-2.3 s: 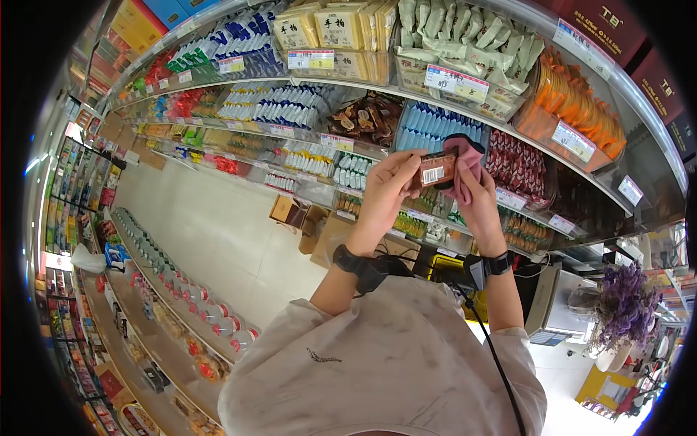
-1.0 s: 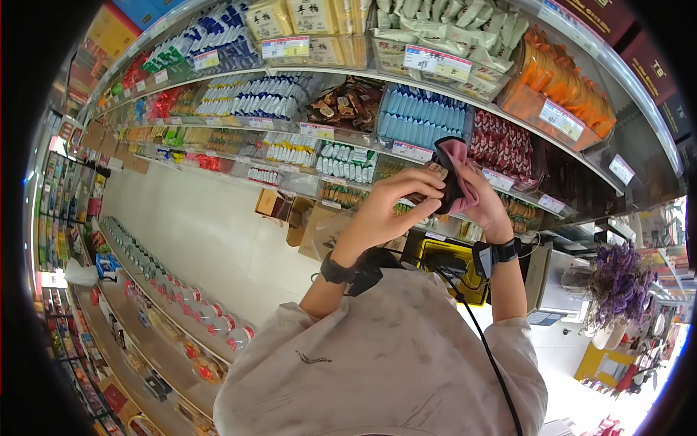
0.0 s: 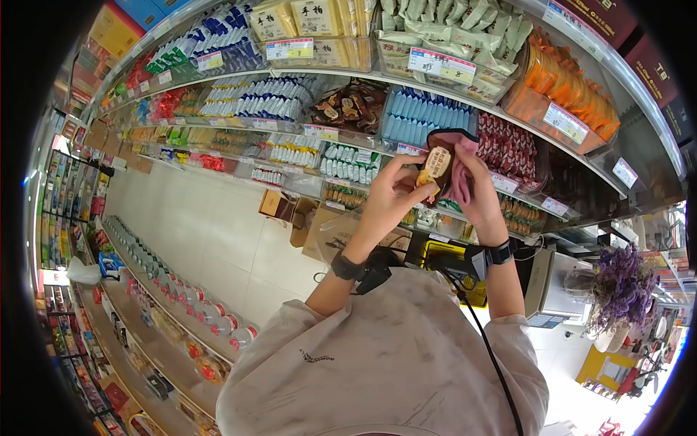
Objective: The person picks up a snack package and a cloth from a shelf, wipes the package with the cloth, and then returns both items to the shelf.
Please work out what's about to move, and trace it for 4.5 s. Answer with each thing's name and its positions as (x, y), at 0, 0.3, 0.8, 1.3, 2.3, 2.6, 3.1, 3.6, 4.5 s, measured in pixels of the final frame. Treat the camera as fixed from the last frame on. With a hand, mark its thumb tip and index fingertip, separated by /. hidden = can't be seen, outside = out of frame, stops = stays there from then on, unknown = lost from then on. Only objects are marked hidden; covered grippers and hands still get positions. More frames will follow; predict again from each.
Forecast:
pink and black cloth: (457, 163) (447, 159) (388, 171) (380, 186) (362, 143) (365, 140) (554, 168) (572, 181) (572, 186)
brown snack packet: (435, 170) (422, 165) (363, 167) (341, 173) (345, 138) hidden hidden hidden hidden
left hand: (433, 190)/(423, 161) (425, 188)/(403, 143) (375, 183)/(369, 162) (334, 182)/(324, 160) (303, 213)/(293, 185) (328, 210)/(326, 188) (413, 192)/(419, 181) (456, 222)/(461, 213) (434, 233)/(438, 227)
right hand: (464, 149)/(456, 164) (448, 153)/(443, 172) (386, 184)/(381, 166) (367, 188)/(369, 185) (353, 118)/(358, 120) (362, 131)/(355, 123) (541, 171)/(545, 171) (565, 180)/(578, 184) (560, 191)/(577, 189)

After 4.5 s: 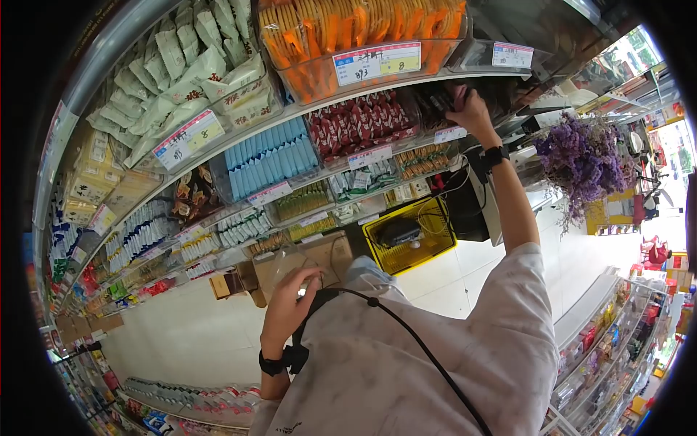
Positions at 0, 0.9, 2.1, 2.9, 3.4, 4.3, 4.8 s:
pink and black cloth: (458, 99) (441, 104) (205, 284) (200, 304) (232, 272) (207, 245) (229, 260)
brown snack packet: hidden hidden (225, 317) (224, 309) (212, 277) (216, 272) (193, 263)
left hand: (317, 282)/(318, 272) (303, 311)/(307, 304) (194, 315)/(205, 288) (203, 287)/(205, 263) (192, 284)/(186, 265) (228, 276)/(215, 253) (198, 270)/(184, 250)
right hand: (448, 113)/(466, 97) (446, 112)/(452, 100) (208, 287)/(188, 248) (204, 305)/(175, 289) (209, 248)/(205, 246) (195, 247)/(194, 230) (218, 273)/(214, 250)

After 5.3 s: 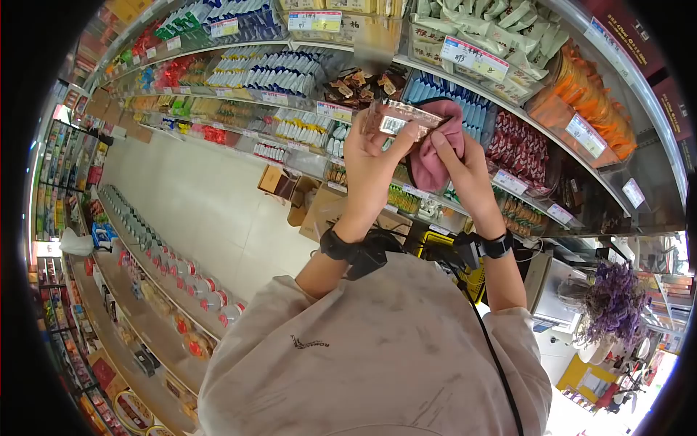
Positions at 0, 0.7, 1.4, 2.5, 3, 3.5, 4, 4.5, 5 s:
pink and black cloth: (437, 147) (463, 130) (435, 154) (398, 147) (372, 116) (422, 167) (494, 210) (500, 216) (484, 208)
brown snack packet: (401, 123) (432, 152) (439, 156) (376, 169) hidden hidden hidden hidden hidden
left hand: (411, 127)/(394, 107) (439, 169)/(415, 130) (434, 173)/(428, 141) (361, 168)/(363, 153) (308, 170)/(290, 153) (406, 169)/(394, 151) (490, 202)/(489, 186) (490, 205)/(492, 183) (475, 172)/(485, 180)
right hand: (440, 134)/(431, 138) (452, 152)/(441, 162) (463, 142)/(433, 143) (404, 136)/(397, 141) (379, 90)/(370, 92) (432, 159)/(423, 144) (508, 218)/(500, 205) (518, 217)/(515, 212) (481, 236)/(482, 222)

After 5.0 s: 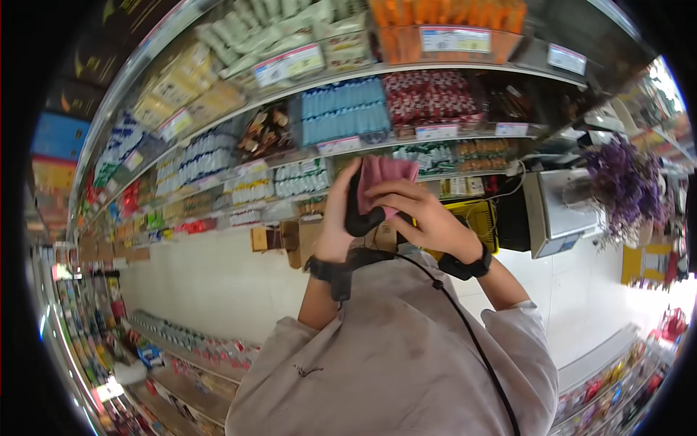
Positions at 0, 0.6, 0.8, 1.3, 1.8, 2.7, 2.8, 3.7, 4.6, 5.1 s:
pink and black cloth: (380, 189) (389, 183) (408, 180) (411, 174) (513, 95) (514, 91) (520, 90) (297, 168) (312, 150) (306, 156)
brown snack packet: hidden hidden hidden hidden hidden hidden hidden (300, 189) (306, 171) (290, 166)
left hand: (352, 161)/(374, 158) (380, 196)/(383, 183) (388, 187)/(399, 175) (387, 176)/(387, 176) (367, 173)/(373, 166) (337, 178)/(344, 167) (332, 179)/(339, 169) (314, 179)/(305, 168) (309, 176)/(283, 158) (311, 182)/(291, 158)
right hand: (389, 218)/(379, 206) (405, 202)/(406, 188) (424, 161)/(425, 150) (415, 183)/(408, 163) (507, 102)/(521, 96) (513, 95)/(527, 89) (516, 96)/(530, 90) (305, 175)/(304, 165) (307, 154)/(312, 145) (300, 152)/(291, 148)

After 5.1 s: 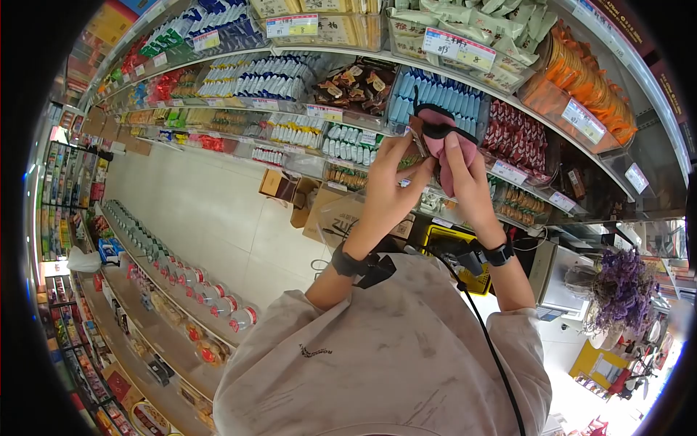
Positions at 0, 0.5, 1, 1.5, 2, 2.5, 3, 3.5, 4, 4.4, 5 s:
pink and black cloth: (446, 142) (455, 148) (461, 153) (459, 156) (455, 165) (456, 160) (473, 163) (470, 141) (437, 150) (409, 172) (338, 165)
brown snack packet: (420, 140) (429, 159) (425, 153) (412, 144) (409, 141) (439, 136) (442, 145) (435, 148) (405, 137) (378, 162) (306, 157)
left hand: (430, 165)/(422, 132) (431, 173)/(428, 145) (422, 161)/(418, 142) (408, 150)/(404, 134) (405, 155)/(401, 140) (429, 162)/(415, 132) (447, 168)/(436, 130) (441, 169)/(428, 139) (411, 161)/(403, 140) (367, 174)/(370, 156) (294, 178)/(280, 160)
right hand: (449, 137)/(429, 124) (452, 138)/(441, 138) (454, 152)/(448, 151) (455, 158)/(452, 142) (450, 165)/(447, 155) (443, 171)/(443, 147) (467, 156)/(457, 139) (461, 141)/(459, 131) (426, 158)/(431, 135) (390, 176)/(388, 176) (326, 165)/(321, 160)

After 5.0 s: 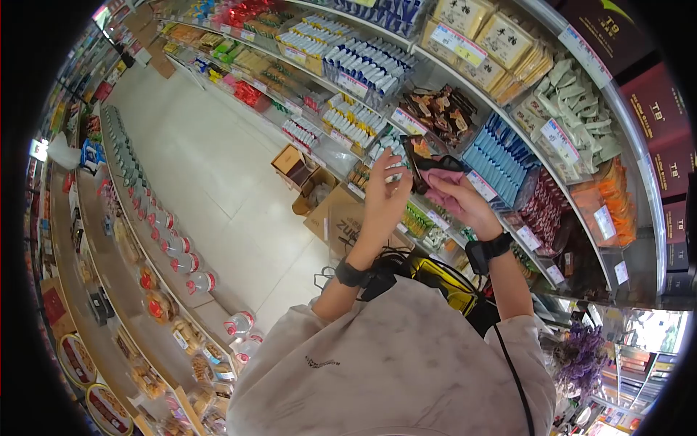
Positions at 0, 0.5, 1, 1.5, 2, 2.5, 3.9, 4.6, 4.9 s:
pink and black cloth: (443, 182) (458, 164) (557, 220) (568, 262) (574, 263) (552, 245) (522, 226) (532, 224) (531, 220)
brown snack packet: hidden hidden hidden hidden hidden (548, 219) (507, 217) (510, 194) (515, 207)
left hand: (410, 175)/(394, 150) (417, 183)/(413, 157) (503, 199)/(504, 187) (512, 197)/(511, 188) (501, 195)/(501, 187) (525, 211)/(518, 224) (517, 215)/(515, 213) (509, 186)/(505, 177) (513, 201)/(507, 185)
right hand: (437, 177)/(426, 169) (459, 159)/(448, 153) (549, 221)/(553, 227) (564, 262)/(569, 260) (575, 265)/(577, 262) (553, 249)/(559, 235) (514, 230)/(511, 218) (529, 218)/(525, 215) (543, 211)/(526, 204)

